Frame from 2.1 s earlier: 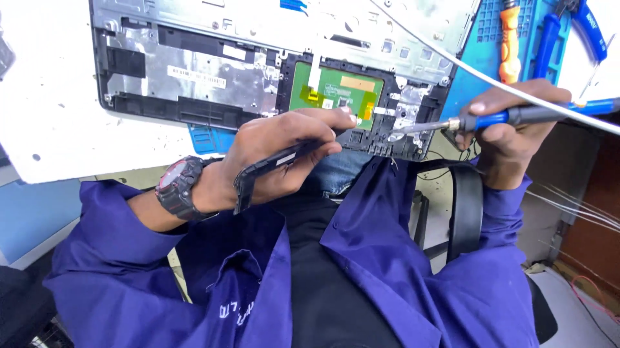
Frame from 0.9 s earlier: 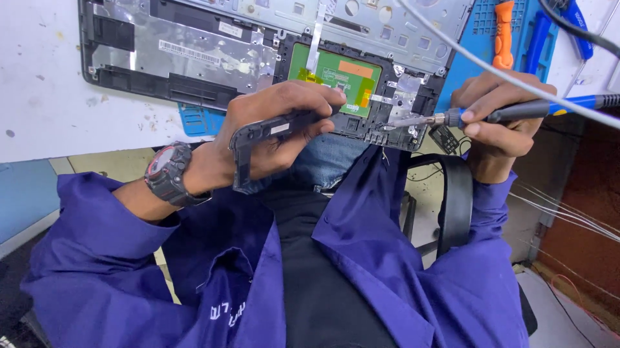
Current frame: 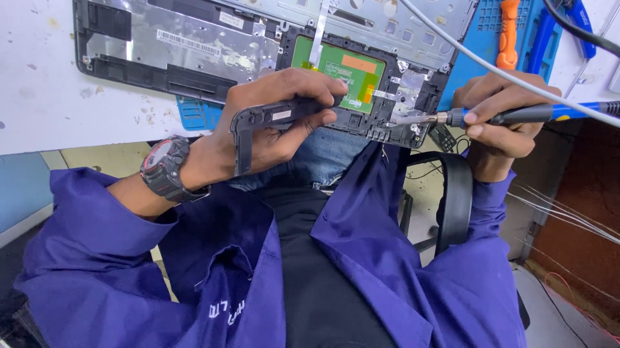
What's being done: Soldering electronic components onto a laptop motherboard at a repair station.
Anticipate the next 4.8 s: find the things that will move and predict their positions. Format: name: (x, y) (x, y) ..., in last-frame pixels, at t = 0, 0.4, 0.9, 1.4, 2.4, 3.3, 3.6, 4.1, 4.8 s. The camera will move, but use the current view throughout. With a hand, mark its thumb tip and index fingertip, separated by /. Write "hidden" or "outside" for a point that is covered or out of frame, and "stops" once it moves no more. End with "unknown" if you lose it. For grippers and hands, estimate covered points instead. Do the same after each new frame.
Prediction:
black L-shaped plastic piece: (273, 115) (272, 115) (275, 114) (286, 116) (300, 118) (279, 111) stops
left hand: (333, 115)/(331, 103) (334, 114)/(329, 105) (337, 111)/(332, 103) (351, 113)/(342, 107) (355, 117)/(347, 108) (342, 109)/(339, 101) stops
right hand: (466, 128)/(468, 120) (465, 130)/(468, 121) (462, 133)/(466, 127) (462, 132)/(465, 128) (467, 115)/(465, 103) (456, 109)/(459, 100) (457, 109)/(460, 102) (458, 110)/(463, 102) (464, 104)/(470, 95)

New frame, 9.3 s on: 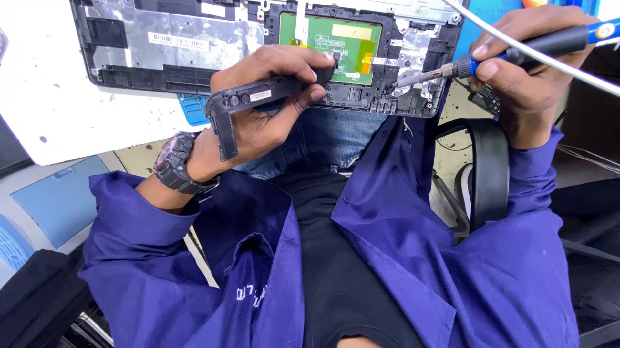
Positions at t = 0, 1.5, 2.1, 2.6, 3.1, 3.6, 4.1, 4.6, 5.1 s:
blue and black soldering iron: (519, 53) (521, 57) (530, 53) (523, 60) (521, 62) (522, 66) (523, 72) stops
right hand: (479, 59)/(490, 47) (477, 60)/(489, 54) (494, 61)/(506, 43) (479, 67)/(489, 60) (476, 70)/(490, 65) (476, 78)/(487, 70) (476, 84)/(481, 76) (477, 83)/(481, 74) (477, 88)/(479, 76)

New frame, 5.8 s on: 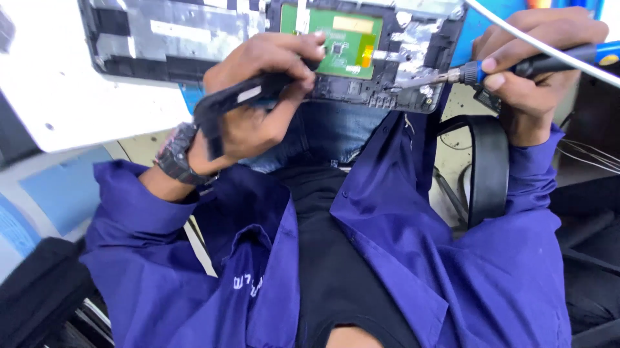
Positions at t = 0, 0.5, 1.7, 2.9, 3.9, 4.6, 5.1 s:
blue and black soldering iron: (525, 67) (542, 51) (553, 60) (584, 55) (543, 53) (549, 39) (552, 50)
black L-shaped plastic piece: (242, 95) outside (432, 74) (447, 111) (279, 61) stops
left hand: (312, 74)/(305, 82) (483, 72)/(471, 57) (471, 78)/(492, 46) (497, 112)/(516, 51) (353, 104)/(346, 74) (350, 102)/(340, 77) (350, 101)/(338, 77)
right hand: (484, 76)/(484, 64) (486, 64)/(485, 48) (506, 72)/(506, 56) (539, 74)/(528, 55) (489, 59)/(494, 54) (494, 42)/(501, 38) (489, 62)/(512, 46)

